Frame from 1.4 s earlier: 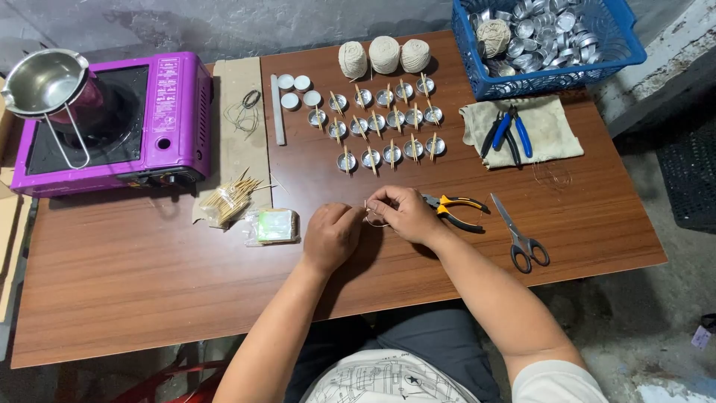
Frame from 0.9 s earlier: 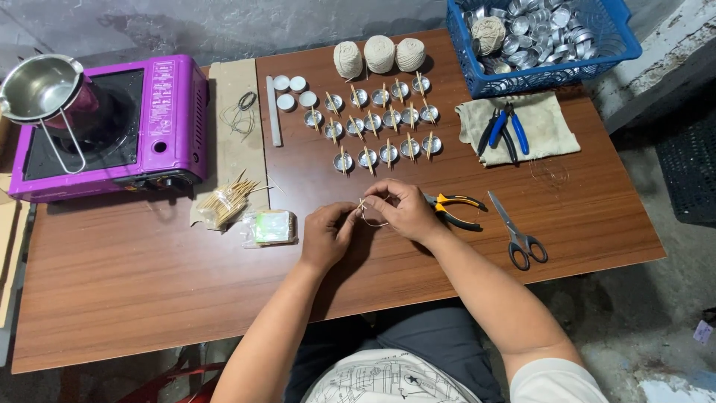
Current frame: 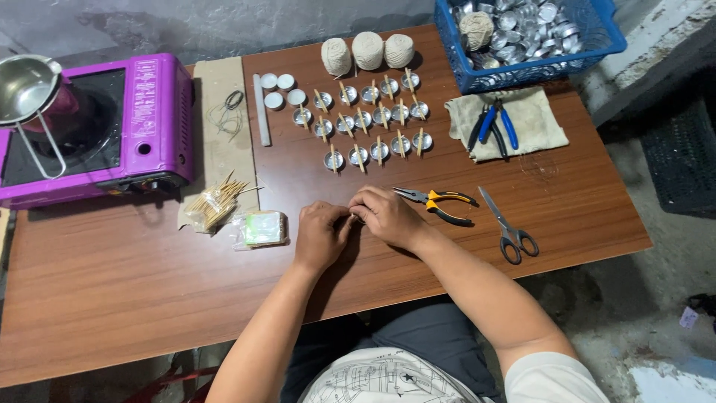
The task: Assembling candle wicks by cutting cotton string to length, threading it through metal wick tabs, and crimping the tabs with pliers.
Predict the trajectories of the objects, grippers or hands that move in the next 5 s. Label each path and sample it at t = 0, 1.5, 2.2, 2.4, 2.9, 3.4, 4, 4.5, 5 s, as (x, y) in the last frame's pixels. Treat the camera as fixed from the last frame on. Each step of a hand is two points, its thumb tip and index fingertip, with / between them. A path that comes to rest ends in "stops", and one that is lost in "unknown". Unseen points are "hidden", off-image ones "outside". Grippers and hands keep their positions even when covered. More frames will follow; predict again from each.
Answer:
right hand: (351, 205)/(353, 208) (356, 196)/(355, 200) (355, 199)/(356, 204) (356, 200)/(357, 204) (356, 200)/(354, 204) (353, 201)/(353, 206) (411, 131)/(408, 121) (482, 64)/(509, 57) (512, 14)/(508, 17)

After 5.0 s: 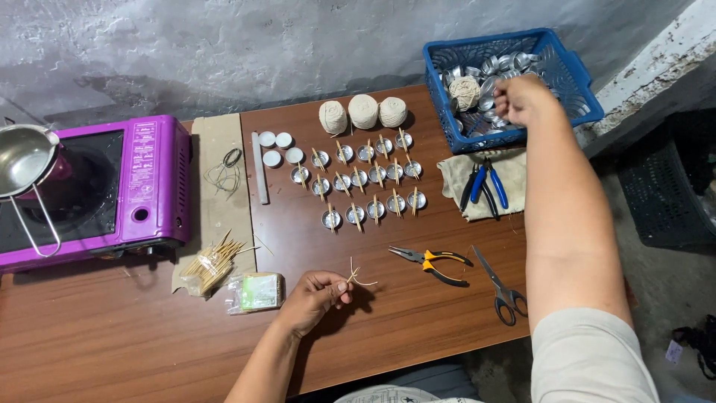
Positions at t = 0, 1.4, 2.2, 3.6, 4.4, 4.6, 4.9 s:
wooden toothpick holder with wick: (351, 278) (351, 278) (352, 278) (351, 275) (315, 258) (318, 258) (325, 261)
small aluminum tealight cup: hidden (510, 76) (498, 87) (507, 92) (342, 273) stops
left hand: (347, 286)/(350, 292) (347, 287)/(350, 292) (347, 286)/(351, 291) (349, 282)/(354, 281) (319, 264)/(324, 262) (321, 265)/(326, 263) (329, 268)/(332, 266)
right hand: (497, 85)/(493, 87) (522, 70)/(513, 78) (501, 82)/(503, 80) (515, 76)/(505, 76) (348, 258)/(343, 250) (361, 249)/(356, 244) (363, 274)/(358, 269)

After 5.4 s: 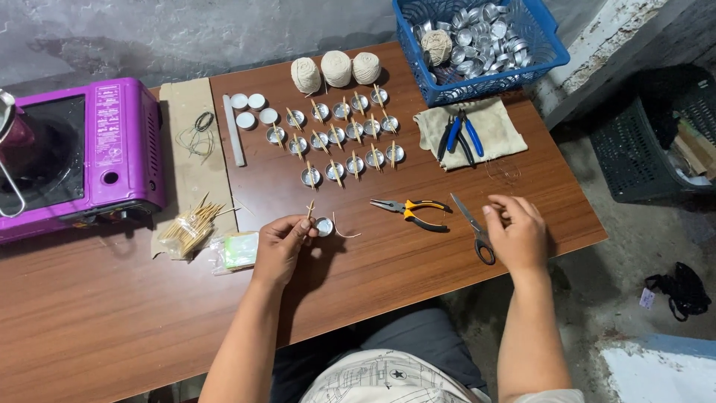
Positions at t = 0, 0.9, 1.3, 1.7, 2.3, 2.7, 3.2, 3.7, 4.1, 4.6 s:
black-handled scissors: (478, 232) (478, 232) (478, 232) (478, 232) (478, 232) (496, 230) (512, 248) (513, 245) (505, 249) (497, 245)
right hand: (486, 209)/(488, 200) (479, 225)/(481, 214) (471, 215)/(475, 204) (456, 226)/(447, 224) (471, 236)/(467, 220) (500, 254)/(497, 237) (514, 272)/(513, 252) (503, 273)/(488, 249) (496, 266)/(482, 255) (489, 254)/(475, 255)

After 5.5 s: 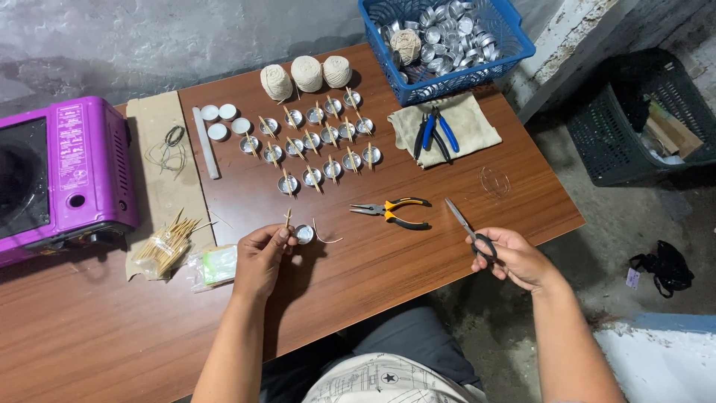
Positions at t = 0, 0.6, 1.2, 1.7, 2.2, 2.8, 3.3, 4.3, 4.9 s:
wooden toothpick holder with wick: (288, 219) (288, 218) (289, 218) (288, 222) (317, 239) (333, 240) (330, 234) stops
black-handled scissors: (472, 235) (459, 223) (462, 222) (439, 241) (384, 277) (363, 278) (353, 286) (357, 312) (382, 306)
loose coil of thin thread: (494, 181) (494, 181) (494, 181) (434, 196) (382, 197) (289, 198) stops
left hand: (285, 229)/(289, 228) (290, 229)/(294, 229) (286, 229)/(290, 229) (286, 230)/(292, 230) (318, 250)/(321, 257) (332, 252)/(337, 255) (329, 245)/(332, 252) stops
right hand: (475, 241)/(469, 243) (460, 228)/(457, 231) (463, 231)/(455, 223) (444, 258)/(433, 244) (399, 292)/(383, 279) (372, 302)/(361, 286) (365, 312)/(356, 300) (386, 335)/(365, 331) (418, 317)/(396, 329)

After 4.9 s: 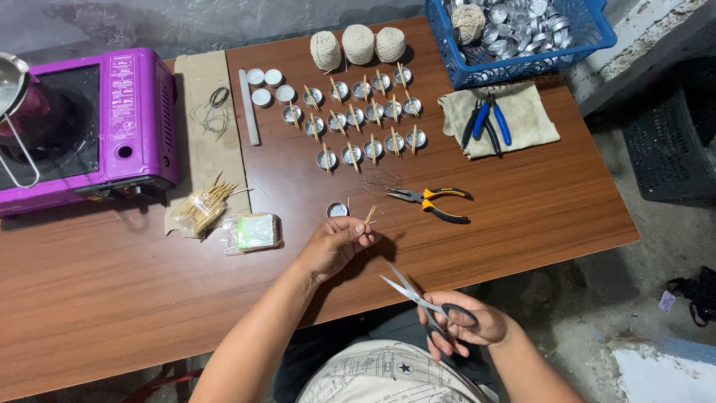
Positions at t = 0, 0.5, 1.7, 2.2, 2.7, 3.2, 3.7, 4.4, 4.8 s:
wooden toothpick holder with wick: (369, 217) (371, 219) (369, 217) (368, 216) (364, 214) (367, 216) (372, 221) (351, 212) (350, 211)
black-handled scissors: (421, 301) (410, 298) (399, 291) (396, 296) (505, 227) (531, 214) stops
left hand: (364, 228)/(368, 234) (365, 231)/(371, 233) (364, 229)/(370, 231) (364, 228)/(369, 231) (362, 222)/(366, 222) (362, 226)/(365, 238) (369, 229)/(373, 229) (354, 218)/(359, 219) (347, 222)/(358, 219)
right hand: (452, 316)/(424, 323) (426, 301)/(404, 315) (402, 306)/(396, 308) (397, 315)/(395, 313) (502, 250)/(510, 236) (535, 232)/(539, 221) (398, 224)/(388, 190) (446, 178)/(444, 179) (578, 158)/(581, 159)

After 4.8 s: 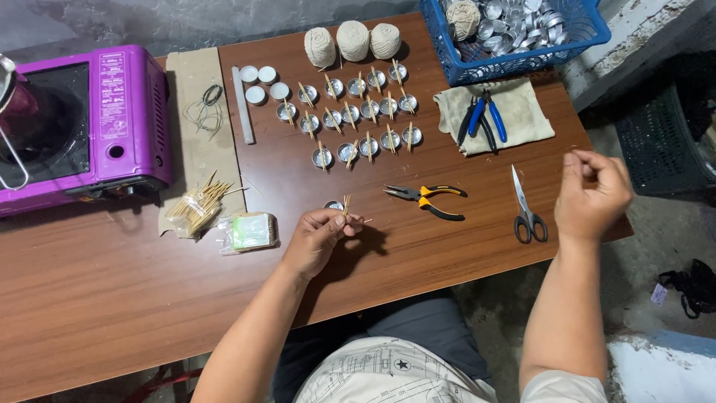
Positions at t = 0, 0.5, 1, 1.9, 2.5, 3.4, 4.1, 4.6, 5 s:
wooden toothpick holder with wick: (346, 208) (347, 206) (346, 206) (336, 200) (324, 201) (330, 202) stops
loose coil of thin thread: hidden hidden (378, 202) (363, 212) (520, 178) (543, 170) stops
left hand: (343, 219)/(354, 217) (347, 215)/(353, 217) (345, 213)/(352, 215) (336, 208)/(343, 208) (324, 213)/(332, 213) (332, 213)/(337, 221) (331, 213)/(337, 216) stops
right hand: (572, 153)/(575, 154) (497, 178)/(500, 176) (402, 197)/(413, 201) (372, 211)/(380, 211) (528, 148)/(540, 156) (541, 184)/(565, 176) (577, 186)/(580, 175) (375, 301)/(374, 282) (408, 297)/(392, 292)

